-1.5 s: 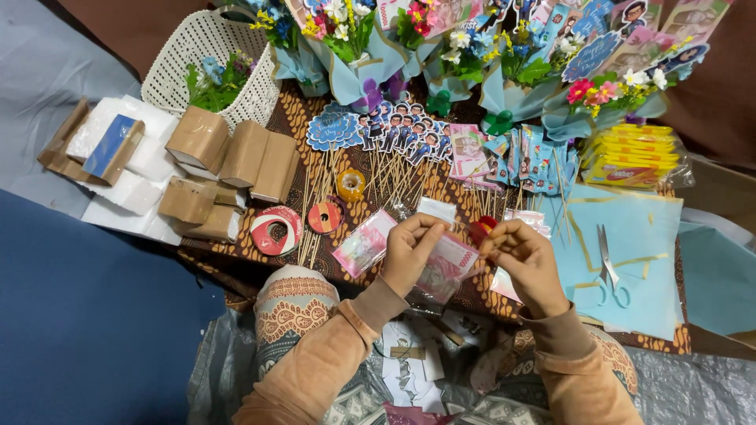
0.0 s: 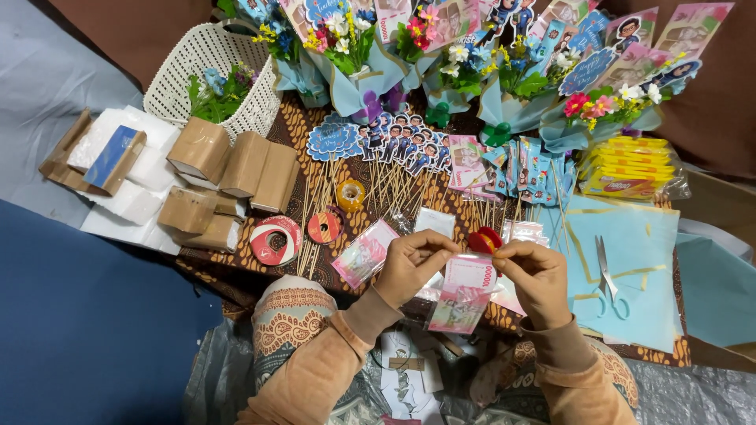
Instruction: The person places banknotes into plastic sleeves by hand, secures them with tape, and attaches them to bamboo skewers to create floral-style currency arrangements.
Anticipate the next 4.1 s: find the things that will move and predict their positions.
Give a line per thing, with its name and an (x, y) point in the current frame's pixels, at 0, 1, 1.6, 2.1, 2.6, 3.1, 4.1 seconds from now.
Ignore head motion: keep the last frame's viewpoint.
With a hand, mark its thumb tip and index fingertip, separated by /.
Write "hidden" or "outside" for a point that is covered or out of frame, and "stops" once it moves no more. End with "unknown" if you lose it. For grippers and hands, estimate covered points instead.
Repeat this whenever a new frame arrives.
pink banknote in clear sleeve: (462, 293) (465, 299) (462, 290) (468, 284) (459, 295) (474, 269) (540, 258)
left hand: (452, 251)/(457, 246) (449, 263)/(456, 270) (473, 272)/(468, 265) (462, 256)/(477, 261) (466, 255)/(470, 264) (475, 267)/(471, 238) (444, 377)/(445, 384)
right hand: (495, 261)/(499, 254) (499, 268)/(500, 270) (476, 272)/(484, 252) (484, 265)/(485, 264) (474, 266)/(474, 268) (497, 245)/(493, 246) (561, 236)/(563, 238)

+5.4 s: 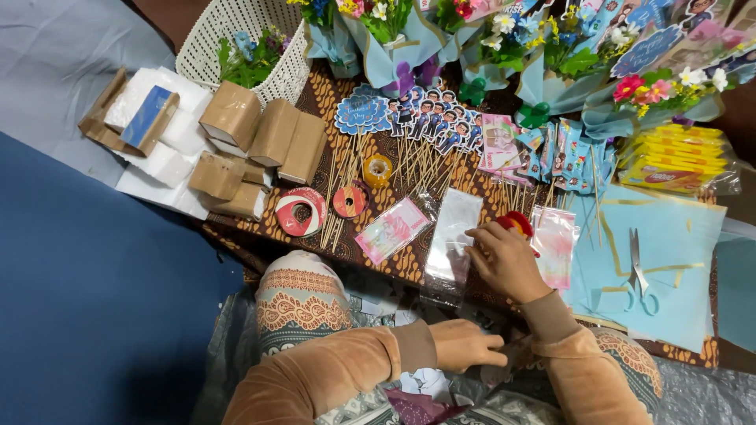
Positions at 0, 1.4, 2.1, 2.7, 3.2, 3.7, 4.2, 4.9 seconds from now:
stack of sleeved pink banknotes: (392, 230) (402, 221) (445, 261) (472, 267) (472, 267) (470, 263) (465, 259) (469, 256)
left hand: (473, 359)/(495, 360) (408, 237)/(401, 198) (443, 255)/(434, 252) (465, 260)/(464, 256) (475, 265)/(470, 257) (470, 258)/(471, 251) (463, 259)/(464, 250) (460, 264)/(461, 251)
right hand: (470, 249)/(469, 236) (469, 254)/(466, 240) (481, 237)/(480, 221) (493, 260)/(478, 258) (491, 260)/(495, 262) (496, 244)/(503, 249) (500, 238)/(504, 249) (505, 236)/(514, 249)

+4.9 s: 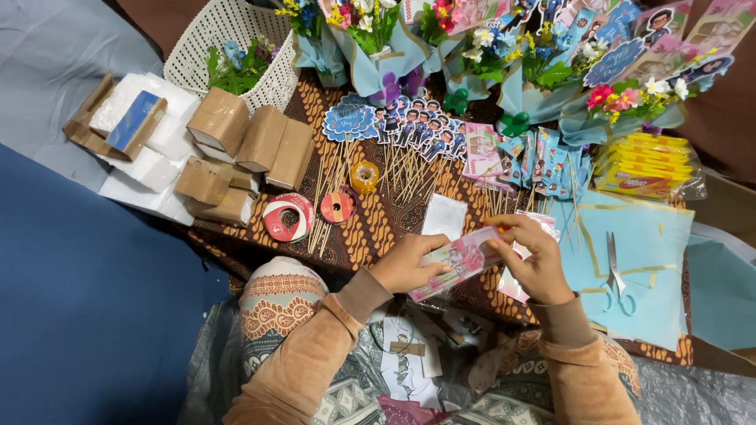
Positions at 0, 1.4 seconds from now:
stack of sleeved pink banknotes: (455, 262) (374, 230)
left hand: (447, 270)/(447, 258) (440, 247)/(443, 223)

